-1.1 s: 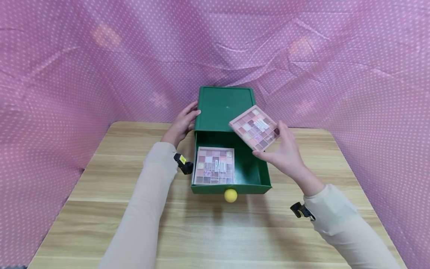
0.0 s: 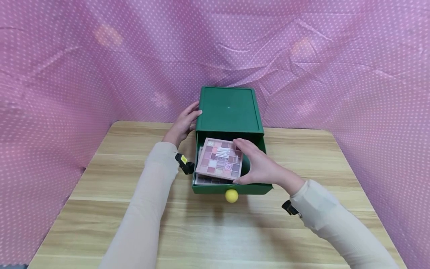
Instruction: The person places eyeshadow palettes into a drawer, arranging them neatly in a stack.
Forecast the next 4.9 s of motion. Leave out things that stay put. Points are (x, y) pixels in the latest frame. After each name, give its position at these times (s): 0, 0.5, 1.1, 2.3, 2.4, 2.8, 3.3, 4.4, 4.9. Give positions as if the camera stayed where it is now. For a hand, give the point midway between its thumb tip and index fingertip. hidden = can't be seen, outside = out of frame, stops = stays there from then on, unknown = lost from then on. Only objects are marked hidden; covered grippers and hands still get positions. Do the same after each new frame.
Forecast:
pink eyeshadow palette: (220, 158) (217, 164) (218, 166) (217, 166) (217, 166) (217, 166) (217, 166) (217, 159) (216, 149)
green drawer with yellow knob: (232, 167) (232, 167) (232, 167) (232, 167) (232, 167) (232, 167) (232, 167) (232, 162) (231, 153)
right hand: (231, 160) (227, 163) (226, 166) (233, 187) (233, 192) (227, 213) (223, 219) (226, 193) (225, 178)

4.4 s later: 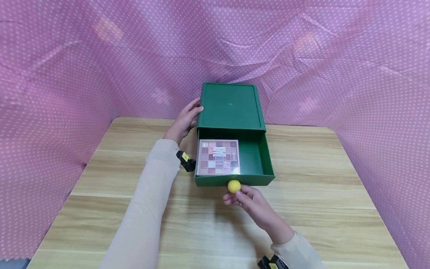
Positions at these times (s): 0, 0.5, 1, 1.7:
pink eyeshadow palette: (218, 157) (218, 146) (217, 135) hidden
green drawer with yellow knob: (234, 159) (233, 150) (231, 143) (231, 139)
right hand: (227, 191) (226, 176) (224, 161) (223, 147)

